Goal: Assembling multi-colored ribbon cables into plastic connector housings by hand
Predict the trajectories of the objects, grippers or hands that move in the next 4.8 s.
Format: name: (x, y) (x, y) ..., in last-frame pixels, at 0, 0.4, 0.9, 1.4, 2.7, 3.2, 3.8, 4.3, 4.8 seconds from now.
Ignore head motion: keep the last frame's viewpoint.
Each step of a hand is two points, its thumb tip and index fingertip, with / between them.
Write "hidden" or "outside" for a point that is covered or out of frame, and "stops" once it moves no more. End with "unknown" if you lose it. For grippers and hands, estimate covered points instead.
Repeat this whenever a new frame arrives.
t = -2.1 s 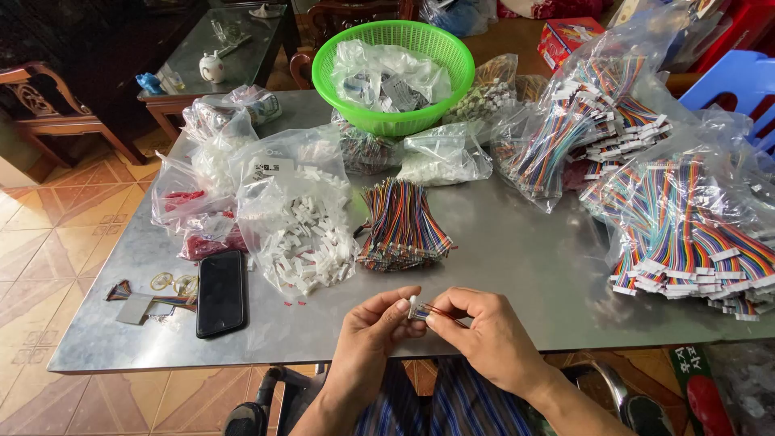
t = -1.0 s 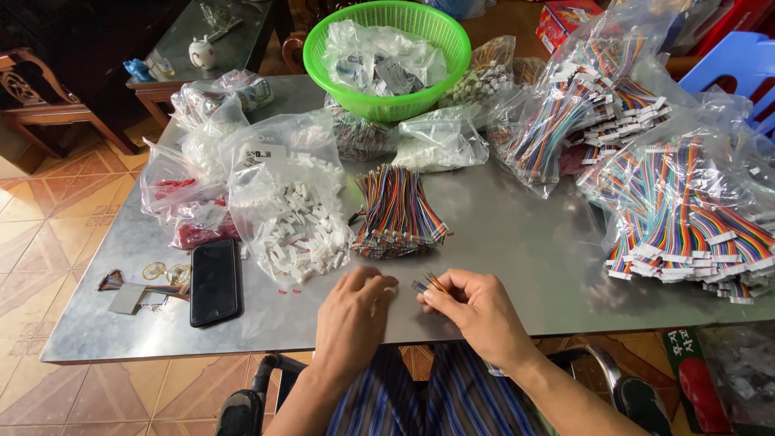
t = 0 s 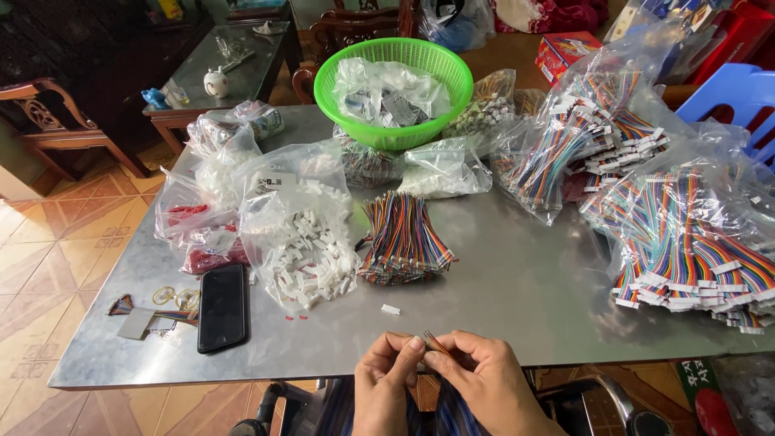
rainbow ribbon cable: (436, 345) (451, 313) (442, 314) (436, 317) (445, 315) (443, 313) (443, 324) stops
white plastic connector housing: (391, 310) (391, 310) (401, 308) (414, 307) (425, 315) stops
left hand: (419, 340)/(416, 356) (394, 317)/(395, 289) (403, 314)/(402, 312) (409, 306)/(415, 297) (423, 322)/(425, 307) stops
right hand: (425, 356)/(421, 362) (444, 318)/(443, 336) (439, 318)/(436, 331) (430, 319)/(426, 328) (436, 325)/(441, 338) (434, 316)/(436, 335) (426, 329)/(437, 342) (425, 329)/(430, 342) (427, 329)/(432, 338)

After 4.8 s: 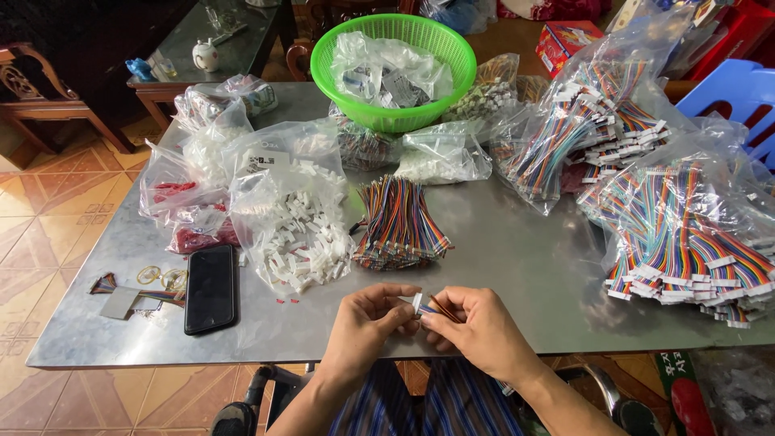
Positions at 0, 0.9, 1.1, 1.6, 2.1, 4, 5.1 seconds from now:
rainbow ribbon cable: (438, 311) (435, 309) (434, 306) (433, 305) (436, 310) (455, 347) (480, 373)
white plastic connector housing: (418, 303) (413, 304) (416, 299) (418, 298) (420, 299) (449, 296) (416, 328)
left hand: (413, 308)/(419, 294) (408, 309)/(416, 294) (408, 303)/(416, 292) (416, 300)/(415, 315) (415, 299)/(413, 315) (457, 383)/(426, 353) (419, 328)/(422, 321)
right hand: (421, 316)/(425, 326) (419, 312)/(415, 323) (421, 309)/(424, 321) (420, 309)/(428, 326) (419, 314)/(427, 330) (452, 309)/(458, 321) (450, 316)/(450, 330)

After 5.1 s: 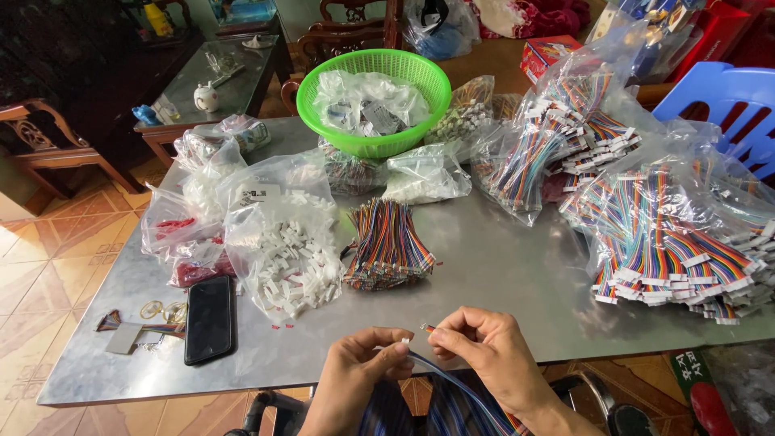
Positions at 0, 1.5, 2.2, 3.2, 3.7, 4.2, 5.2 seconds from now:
rainbow ribbon cable: (466, 388) (459, 381) (458, 380) (454, 380) (458, 381) (451, 363) (430, 344)
white plastic connector housing: (404, 346) (418, 338) (418, 336) (420, 338) (422, 341) (426, 337) (420, 331)
left hand: (407, 347)/(410, 339) (412, 333)/(418, 332) (411, 333)/(417, 330) (413, 334)/(421, 331) (418, 336)/(420, 333) (423, 343)/(420, 332) (418, 335)/(417, 327)

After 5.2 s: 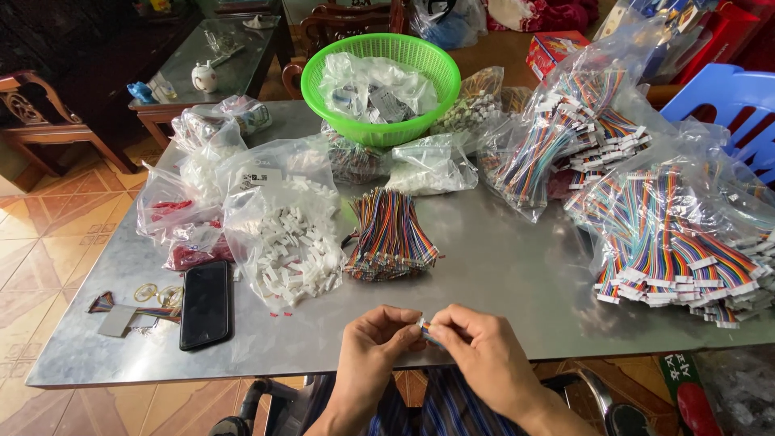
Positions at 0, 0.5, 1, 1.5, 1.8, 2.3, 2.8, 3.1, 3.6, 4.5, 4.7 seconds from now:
rainbow ribbon cable: (434, 338) (436, 342) (429, 335) (431, 324) (483, 274) (519, 297) (519, 297) (519, 297) (548, 280) (536, 270) (536, 270)
white plastic connector housing: (421, 325) (424, 329) (422, 327) (423, 316) (453, 269) (466, 308) (466, 308) (475, 294) (489, 273) (484, 259) (484, 259)
split rainbow ribbon cable: hidden hidden hidden hidden hidden hidden hidden (411, 245) (384, 275) (430, 299) (440, 307)
rainbow ribbon cable: hidden hidden hidden hidden hidden (424, 229) (426, 230) (427, 239) (436, 271) stops
left hand: (419, 328)/(418, 320) (419, 330)/(417, 323) (418, 328)/(419, 321) (416, 324)/(418, 317) (406, 313)/(402, 290) (409, 322)/(413, 309) (410, 293)/(416, 291) (422, 266)/(419, 289) (388, 298)/(388, 305) (423, 345)/(422, 353) (431, 356)/(427, 362)
right hand: (429, 329)/(432, 343) (431, 328)/(436, 344) (427, 328)/(436, 340) (427, 323)/(428, 336) (475, 275)/(475, 282) (439, 239)/(448, 258) (440, 242)/(440, 255) (430, 272)/(424, 292) (485, 283)/(486, 270) (422, 334)/(419, 334) (420, 335)/(425, 349)

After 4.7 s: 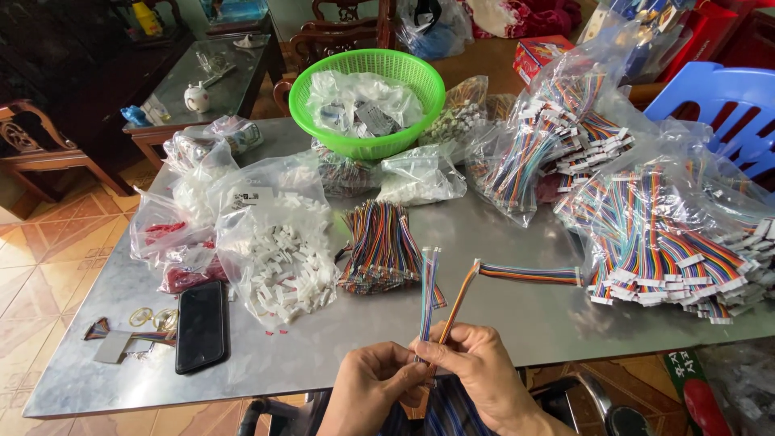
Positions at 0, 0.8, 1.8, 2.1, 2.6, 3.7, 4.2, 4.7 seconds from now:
split rainbow ribbon cable: (434, 317) (447, 363) (454, 367) (451, 365) (458, 357) (427, 333) stops
right hand: (414, 347)/(420, 361) (436, 325)/(438, 330) (421, 339)/(421, 351) (423, 340)/(425, 354) (427, 337)/(431, 350) (421, 336)/(430, 355) (420, 342)/(426, 359) (424, 346)/(433, 367)

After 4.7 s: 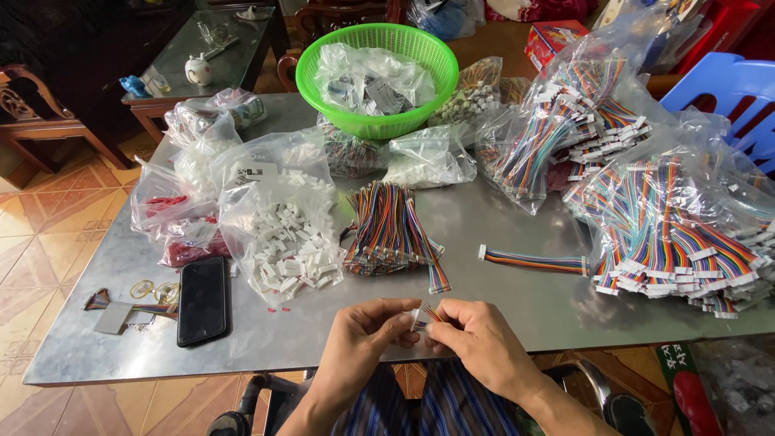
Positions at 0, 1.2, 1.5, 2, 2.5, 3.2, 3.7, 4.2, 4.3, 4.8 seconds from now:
split rainbow ribbon cable: (430, 320) (435, 314) (432, 311) (441, 311) (454, 344) (443, 332) (451, 351) (450, 339) stops
white plastic connector housing: (414, 319) (420, 310) (413, 307) (415, 305) (402, 303) (383, 301) stops
left hand: (411, 318)/(420, 303) (415, 314)/(414, 313) (413, 315)/(412, 317) (413, 314)/(413, 312) (422, 319)/(416, 324) (447, 356)/(439, 375) (430, 330)/(423, 330) (422, 320)/(420, 331) stops
right hand: (428, 327)/(436, 348) (420, 321)/(420, 337) (418, 321)/(422, 336) (418, 321)/(421, 333) (429, 306)/(423, 312) (433, 308)/(424, 309) (427, 319)/(423, 328) (418, 329)/(414, 346) (419, 328)/(416, 347) (426, 330)/(419, 339)

